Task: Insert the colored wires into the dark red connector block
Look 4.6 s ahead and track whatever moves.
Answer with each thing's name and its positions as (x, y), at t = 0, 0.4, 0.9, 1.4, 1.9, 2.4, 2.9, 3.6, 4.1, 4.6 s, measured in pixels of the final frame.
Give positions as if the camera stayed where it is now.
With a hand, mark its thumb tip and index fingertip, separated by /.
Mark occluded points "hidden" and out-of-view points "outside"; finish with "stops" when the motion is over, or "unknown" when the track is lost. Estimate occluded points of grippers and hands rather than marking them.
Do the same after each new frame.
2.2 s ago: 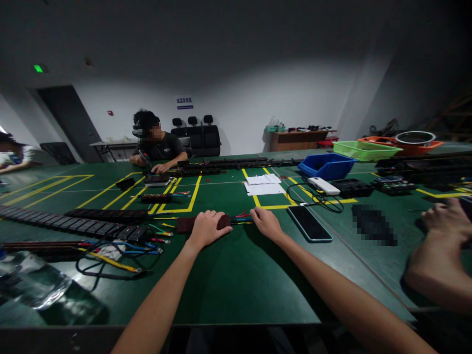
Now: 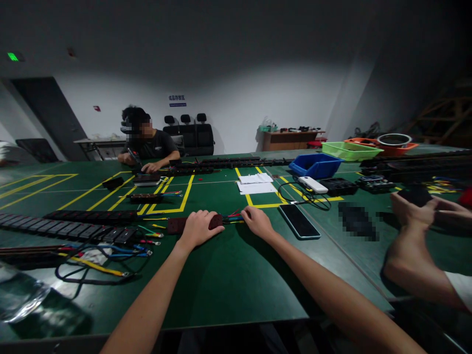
right hand: (242, 212)/(243, 216) (243, 211)/(243, 216) (243, 212)/(243, 217) (243, 212)/(243, 217) (245, 207)/(244, 214) stops

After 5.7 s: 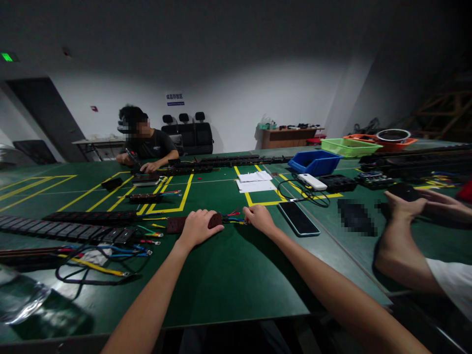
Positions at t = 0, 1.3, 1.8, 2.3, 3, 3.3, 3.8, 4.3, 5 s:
right hand: (245, 208)/(246, 220) (246, 206)/(246, 218) (247, 206)/(246, 217) (245, 211)/(248, 221) (246, 222)/(246, 222) (245, 219)/(246, 218) (247, 223)/(245, 217) (245, 219)/(245, 214) (244, 219)/(245, 220)

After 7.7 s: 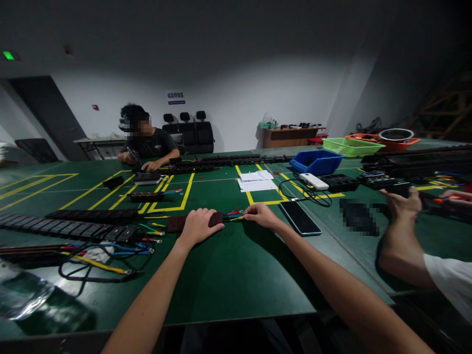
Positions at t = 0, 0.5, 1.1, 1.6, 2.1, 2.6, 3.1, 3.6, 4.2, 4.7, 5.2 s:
bunch of colored wires: (234, 215) (232, 214) (231, 206) stops
right hand: (244, 217)/(244, 217) (243, 215)/(242, 216) (243, 206)/(243, 206) (243, 204)/(243, 204) (245, 202)/(242, 200) (244, 205)/(241, 201) (244, 207)/(242, 204) (243, 204)/(242, 204) (243, 203)/(244, 205) stops

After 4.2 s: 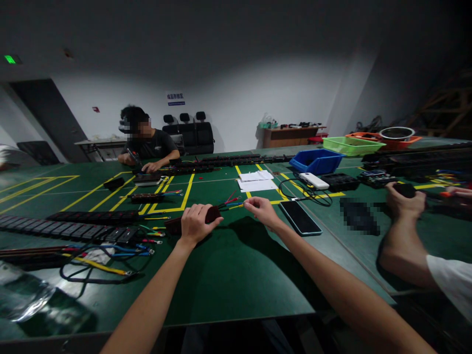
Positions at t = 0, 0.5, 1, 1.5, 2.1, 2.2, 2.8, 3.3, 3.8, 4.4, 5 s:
right hand: (243, 204)/(244, 206) (243, 204)/(245, 207) (243, 204)/(245, 207) (243, 205)/(245, 207) (244, 206)/(245, 208) (243, 205)/(246, 209) (242, 204)/(248, 212) (242, 203)/(247, 215) (242, 203)/(247, 215) (244, 200)/(247, 213) (245, 207)/(245, 207)

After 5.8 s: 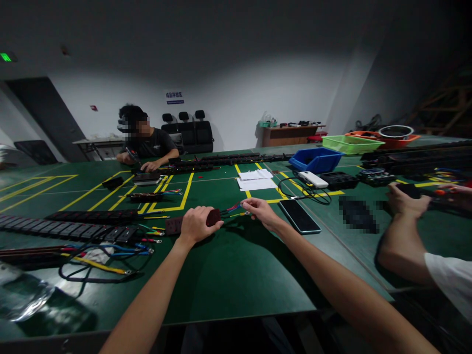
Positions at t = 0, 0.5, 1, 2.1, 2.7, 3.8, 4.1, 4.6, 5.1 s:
right hand: (242, 205)/(241, 205) (242, 204)/(243, 209) (242, 206)/(240, 204) (244, 209)/(244, 211) (244, 213)/(244, 214) (248, 203)/(250, 216) (245, 202)/(247, 218) (247, 202)/(247, 212) (249, 200)/(247, 208)

